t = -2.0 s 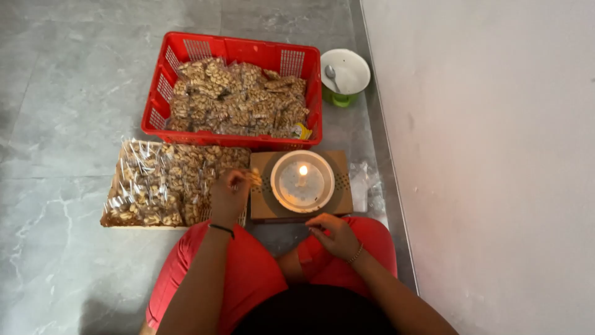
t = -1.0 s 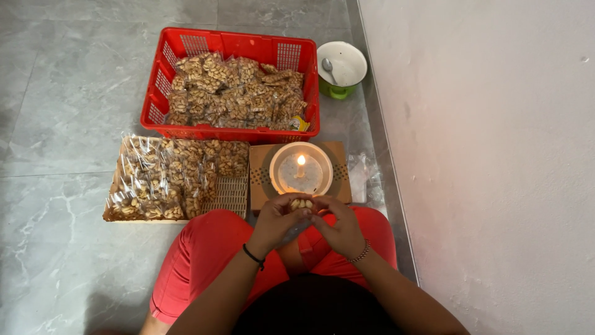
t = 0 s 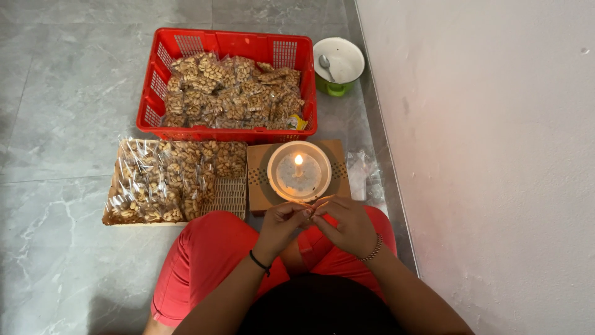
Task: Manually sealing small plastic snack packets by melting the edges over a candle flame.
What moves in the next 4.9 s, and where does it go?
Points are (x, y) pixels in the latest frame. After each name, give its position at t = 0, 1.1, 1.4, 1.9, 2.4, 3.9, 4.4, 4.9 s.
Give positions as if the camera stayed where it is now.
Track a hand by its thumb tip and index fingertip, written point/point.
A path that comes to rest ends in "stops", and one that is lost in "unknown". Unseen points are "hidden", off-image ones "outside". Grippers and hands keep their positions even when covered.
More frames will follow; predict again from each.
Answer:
small clear packet of nuts: (310, 217) (312, 216) (311, 216) (314, 216) (314, 222) (318, 228) stops
right hand: (312, 216)/(316, 218) (316, 211)/(321, 204) (319, 209)/(323, 205) (318, 209)/(320, 209) (317, 211)/(321, 209) (323, 213)/(321, 200) (327, 214)/(325, 211) (328, 216)/(323, 217)

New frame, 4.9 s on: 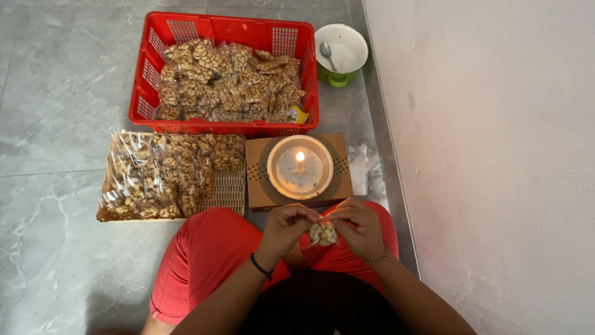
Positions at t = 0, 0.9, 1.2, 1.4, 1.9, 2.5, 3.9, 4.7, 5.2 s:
small clear packet of nuts: (322, 233) (321, 228) (321, 225) (321, 227) (323, 226) (319, 216) (315, 212) (304, 193) (297, 182)
left hand: (315, 222)/(319, 222) (316, 221)/(317, 218) (314, 220)/(315, 217) (315, 219)/(317, 216) (319, 217)/(321, 215) (315, 211)/(315, 206) (310, 206)/(308, 204) (294, 186)/(294, 185) (289, 175)/(288, 177)
right hand: (330, 216)/(325, 217) (327, 213)/(323, 216) (339, 202)/(327, 208) (323, 217)/(322, 217) (325, 219)/(325, 217) (328, 209)/(326, 209) (324, 204)/(325, 206) (310, 181)/(309, 183) (301, 169)/(303, 170)

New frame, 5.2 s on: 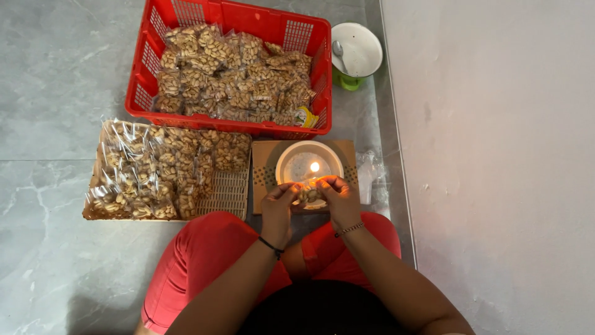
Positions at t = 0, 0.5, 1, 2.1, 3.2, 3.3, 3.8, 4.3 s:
small clear packet of nuts: (310, 193) (308, 187) (309, 185) (321, 185) (313, 195) (314, 200) (320, 216) (321, 212)
left hand: (301, 185)/(300, 186) (298, 178)/(297, 179) (299, 176)/(297, 178) (311, 176)/(310, 176) (308, 184)/(304, 182) (311, 190)/(307, 188) (321, 208)/(319, 207) (322, 215)/(318, 203)
right hand: (316, 180)/(317, 181) (313, 173)/(316, 176) (314, 172)/(318, 175) (331, 174)/(332, 176) (319, 188)/(322, 190) (320, 193)/(322, 194) (323, 209)/(323, 209) (321, 220)/(324, 205)

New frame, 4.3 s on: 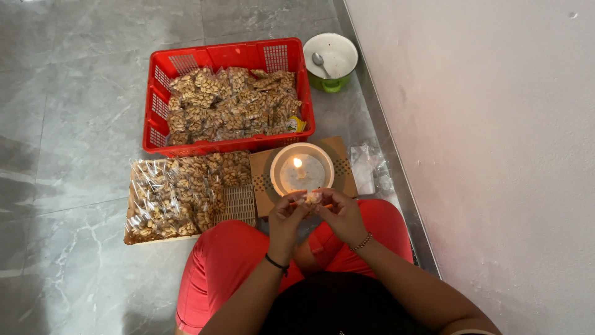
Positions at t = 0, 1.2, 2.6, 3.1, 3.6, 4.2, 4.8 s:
small clear packet of nuts: hidden hidden hidden hidden hidden (223, 199) (309, 237)
left hand: (310, 201)/(306, 192) (310, 208)/(305, 201) (171, 140)/(157, 137) (206, 193)/(208, 200) (203, 191)/(197, 193) (209, 193)/(210, 192) (302, 222)/(301, 221)
right hand: (313, 206)/(313, 193) (313, 210)/(314, 208) (311, 232)/(316, 230) (315, 223)/(318, 222) (317, 223)/(320, 222) (317, 223)/(320, 222) (322, 232)/(314, 212)

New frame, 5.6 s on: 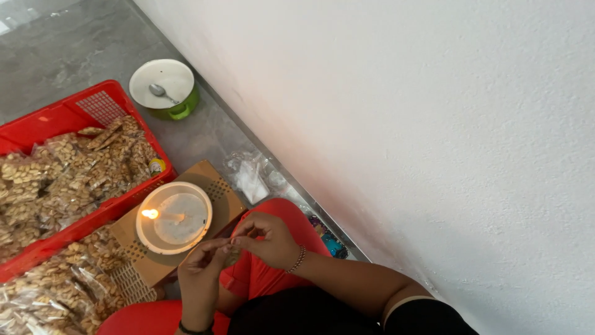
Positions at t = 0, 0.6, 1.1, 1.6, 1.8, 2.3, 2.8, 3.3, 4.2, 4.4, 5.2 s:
small clear packet of nuts: (231, 256) (234, 256) (233, 256) (234, 266) (236, 267) (237, 269) (231, 272) (222, 261) (200, 249) stops
left hand: (227, 246)/(229, 242) (225, 243)/(231, 238) (222, 248)/(226, 243) (226, 250)/(225, 244) (221, 251)/(220, 245) (219, 255)/(214, 250) (218, 261)/(213, 261) (216, 255)/(206, 248) (186, 240)/(185, 242) (183, 240)/(182, 243) (189, 236)/(191, 238)
right hand: (233, 239)/(235, 240) (239, 239)/(247, 237) (247, 230)/(249, 232) (234, 247)/(232, 243) (236, 247)/(230, 242) (240, 242)/(233, 238) (232, 247)/(225, 248) (223, 245)/(222, 246) (201, 230)/(200, 232) (199, 228)/(196, 231) (195, 236)/(198, 239)

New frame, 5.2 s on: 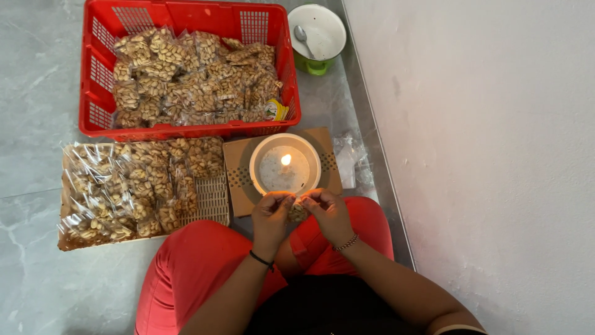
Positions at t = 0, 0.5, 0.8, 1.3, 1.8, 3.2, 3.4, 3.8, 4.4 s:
small clear packet of nuts: (297, 211) (294, 197) (286, 192) (286, 189) (288, 188) (308, 181) (298, 184) (281, 190) (313, 190)
left hand: (294, 194)/(293, 195) (279, 187)/(279, 188) (271, 180)/(270, 182) (271, 175)/(271, 177) (277, 172)/(276, 177) (295, 167)/(294, 170) (284, 169)/(283, 171) (268, 176)/(267, 178) (301, 175)/(298, 172)
right hand: (302, 198)/(302, 202) (297, 179)/(298, 182) (288, 172)/(291, 177) (285, 168)/(290, 174) (291, 166)/(295, 172) (312, 161)/(313, 163) (304, 163)/(306, 165) (284, 171)/(286, 173) (322, 173)/(322, 172)

